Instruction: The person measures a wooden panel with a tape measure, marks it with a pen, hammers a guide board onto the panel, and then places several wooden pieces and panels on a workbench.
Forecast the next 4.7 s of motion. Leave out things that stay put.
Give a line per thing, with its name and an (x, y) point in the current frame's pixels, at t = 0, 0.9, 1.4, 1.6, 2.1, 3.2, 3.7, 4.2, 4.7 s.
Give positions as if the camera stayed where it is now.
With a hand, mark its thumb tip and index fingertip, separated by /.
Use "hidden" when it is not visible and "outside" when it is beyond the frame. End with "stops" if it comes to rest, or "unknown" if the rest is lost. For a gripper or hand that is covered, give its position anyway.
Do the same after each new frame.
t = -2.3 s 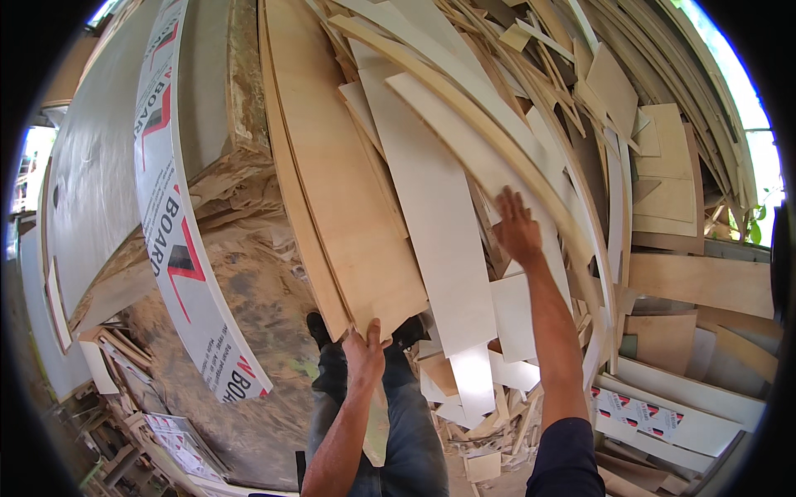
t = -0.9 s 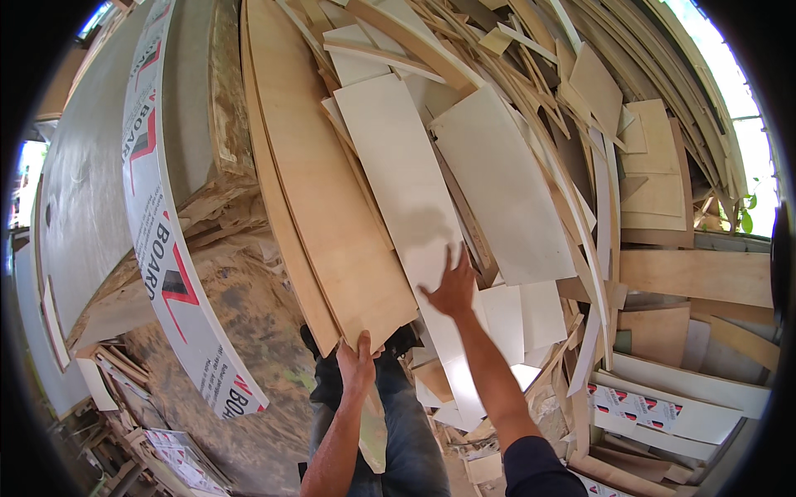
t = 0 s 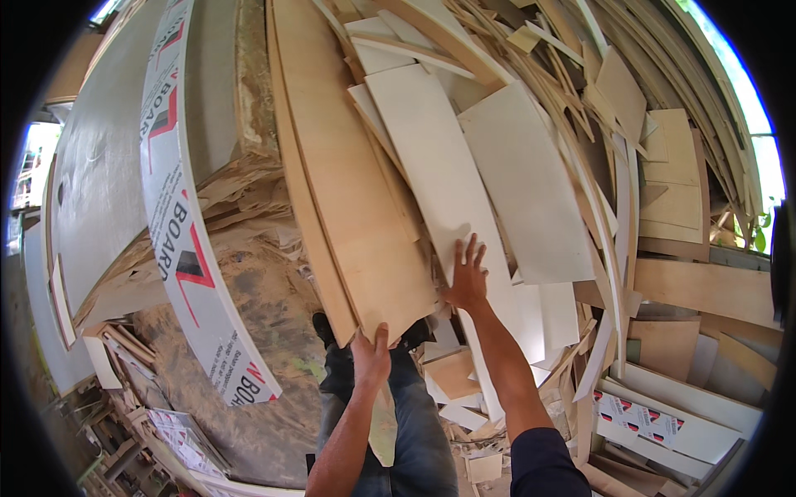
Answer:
long white-faced plank: hidden (430, 142) (503, 168) (500, 166) (419, 150) (497, 173) hidden (136, 460) (50, 393)
wide board with white and brown faces: (445, 193) (471, 172) (471, 172) (471, 172) (471, 172) (471, 172) (471, 172) (471, 172) hidden
left hand: (387, 324)/(385, 321) (391, 325)/(387, 320) (390, 323)/(389, 320) (390, 323)/(388, 318) (388, 324)/(387, 319) (368, 361)/(365, 341) (283, 446)/(283, 424) (141, 468)/(128, 443) (83, 406)/(81, 405)
right hand: (454, 285)/(476, 243) (464, 285)/(489, 238) (532, 266)/(538, 249) (526, 264)/(537, 248) (465, 292)/(478, 271) (494, 336)/(535, 254) unknown

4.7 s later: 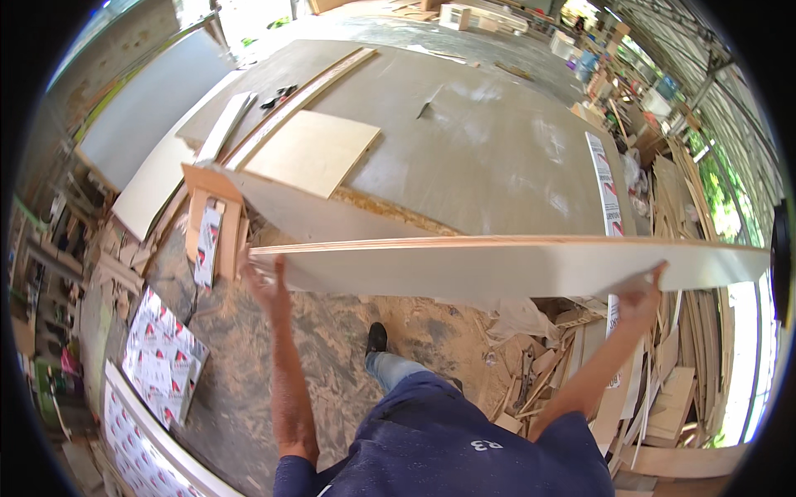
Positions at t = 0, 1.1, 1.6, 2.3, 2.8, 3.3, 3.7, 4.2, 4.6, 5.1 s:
long white-faced plank: (529, 265) (435, 134) (434, 127) (429, 151) (418, 147) (416, 149) (412, 146) (412, 147) (406, 138) (417, 143)
left hand: (277, 257)/(256, 245) (253, 101)/(254, 94) (295, 97)/(302, 87) (337, 126)/(335, 111) (355, 142)/(360, 112) (356, 133)/(357, 114) (353, 129)/(354, 114) (365, 128)/(362, 112) stops
right hand: (661, 265)/(648, 255) (484, 157)/(484, 160) (504, 167)/(502, 170) (499, 194)/(498, 197) (490, 186)/(490, 191) (476, 188)/(489, 190) (471, 194)/(483, 159) (471, 191)/(483, 161) (353, 194)/(372, 190) (309, 200)/(336, 184)

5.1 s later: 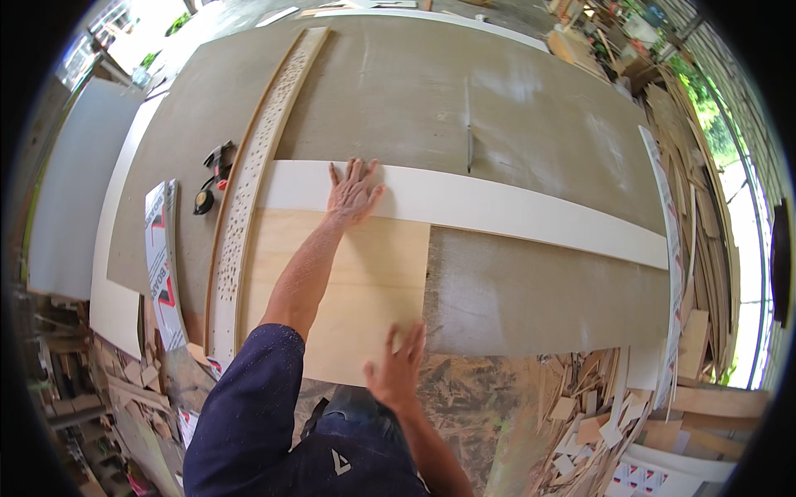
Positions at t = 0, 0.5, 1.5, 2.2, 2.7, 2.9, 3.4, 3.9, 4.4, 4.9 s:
long white-faced plank: (479, 205) (476, 205) (477, 199) (478, 188) (483, 183) (483, 181) (486, 173) (492, 167) (498, 158) (578, 174)
square plywood panel: (354, 296) (340, 295) (345, 278) (348, 263) (349, 256) (350, 254) (351, 248) (353, 239) (354, 228) (358, 216)
left hand: (382, 187)/(372, 160) (389, 187)/(373, 157) (385, 173)/(376, 150) (384, 163)/(375, 138) (383, 157)/(377, 133) (383, 155)/(377, 132) (383, 148)/(378, 124) (383, 141)/(378, 118) (386, 131)/(381, 110) (387, 125)/(381, 104)
right hand: (370, 361)/(396, 326) (313, 378)/(333, 351) (320, 368)/(330, 344) (315, 358)/(328, 331) (312, 352)/(327, 320) (312, 350)/(328, 318) (314, 345)/(326, 307) (319, 332)/(319, 304) (318, 320)/(320, 291) (317, 310)/(322, 279)

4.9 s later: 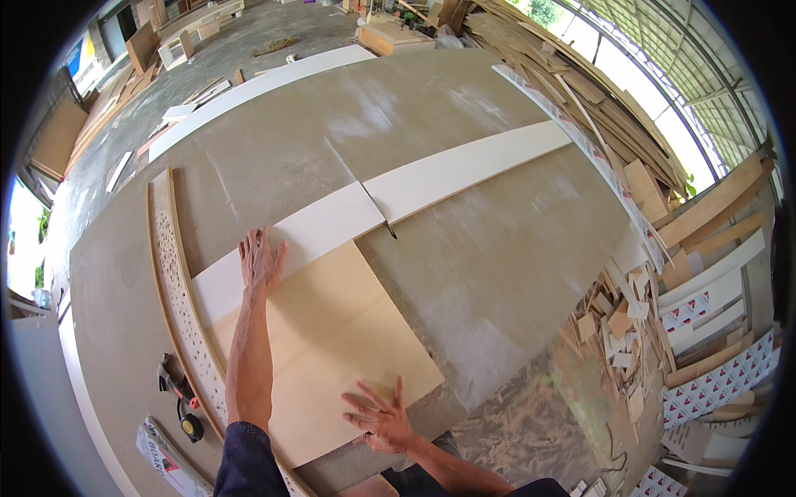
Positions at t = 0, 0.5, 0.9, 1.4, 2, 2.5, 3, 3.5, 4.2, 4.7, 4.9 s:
long white-faced plank: (473, 162) (473, 162) (473, 162) (473, 162) (473, 162) (473, 162) (474, 163) (490, 220) (399, 284) (389, 280) (390, 281)
square plywood panel: (326, 348) (353, 391) (364, 409) (358, 417) (362, 421) (365, 421) (369, 424) (366, 428) (366, 428) (366, 410) (370, 410)
short white-faced board: (296, 242) (319, 297) (328, 335) outside (210, 490) outside stops
left hand: (284, 244)/(263, 227) (311, 289)/(287, 270) (316, 314)/(296, 286) (187, 462)/(132, 447) (187, 487)/(174, 488) (337, 381)/(307, 377) (341, 384)/(311, 381) (426, 376)/(375, 361) (308, 365)/(281, 300) (290, 371)/(265, 304) (294, 368)/(269, 302)
right hand: (361, 444)/(344, 420) (394, 479)/(379, 457) (406, 491)/(391, 471) (422, 473)/(398, 463) (430, 462)/(420, 452) (456, 218)/(447, 179) (452, 199)/(420, 157) (479, 267)/(447, 208) (418, 421)/(423, 390) (464, 445)/(466, 433) (453, 446)/(449, 444)

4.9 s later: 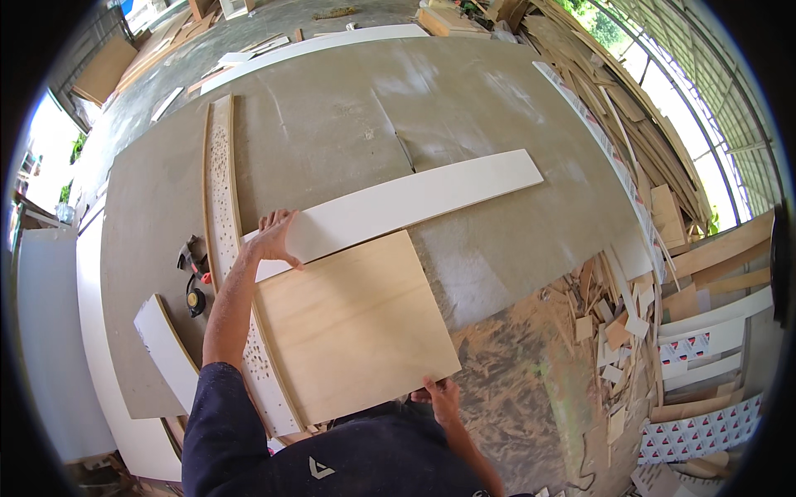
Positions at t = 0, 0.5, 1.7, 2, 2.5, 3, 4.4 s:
long white-faced plank: (400, 203) (390, 209) (394, 206) (390, 203) (384, 193) hidden (455, 135)
square plywood panel: (358, 326) (357, 328) (360, 326) (356, 322) (347, 306) (341, 293) (330, 232)
left hand: (301, 268)/(294, 209) (339, 215)/(327, 205) (350, 220)/(329, 198) (348, 216)/(326, 194) (344, 205)/(323, 185) unknown
right hand: (427, 377)/(423, 378) (415, 381)/(404, 397) (392, 392)/(382, 411) (387, 389)/(380, 407) (385, 378)/(378, 394) (382, 369)/(374, 387) (357, 319)/(348, 336)

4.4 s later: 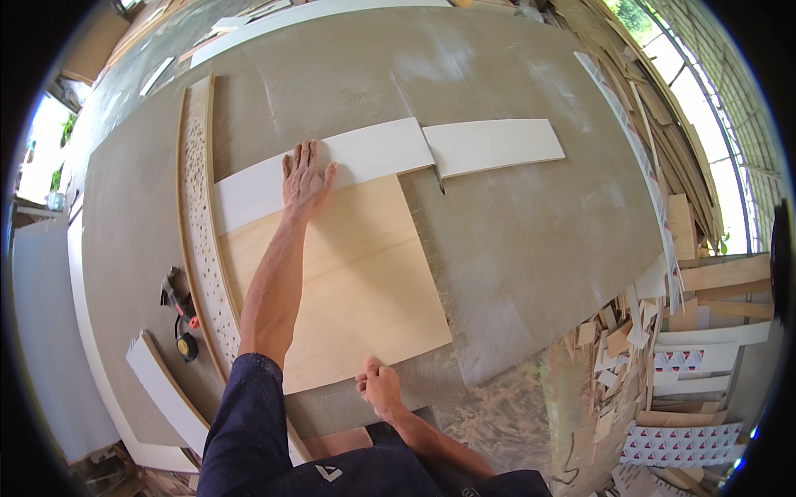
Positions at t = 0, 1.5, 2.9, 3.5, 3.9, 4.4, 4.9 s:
long white-faced plank: (495, 144) (495, 144) (496, 143) (465, 144) (597, 193) (690, 238) hidden
square plywood panel: (342, 283) (383, 379) (370, 381) stops
right hand: (369, 357)/(359, 372) (464, 396)/(453, 405) (634, 250)/(636, 249) (626, 284)/(625, 285) (643, 254)/(635, 250) (682, 284)/(681, 279) (670, 274)/(666, 272)

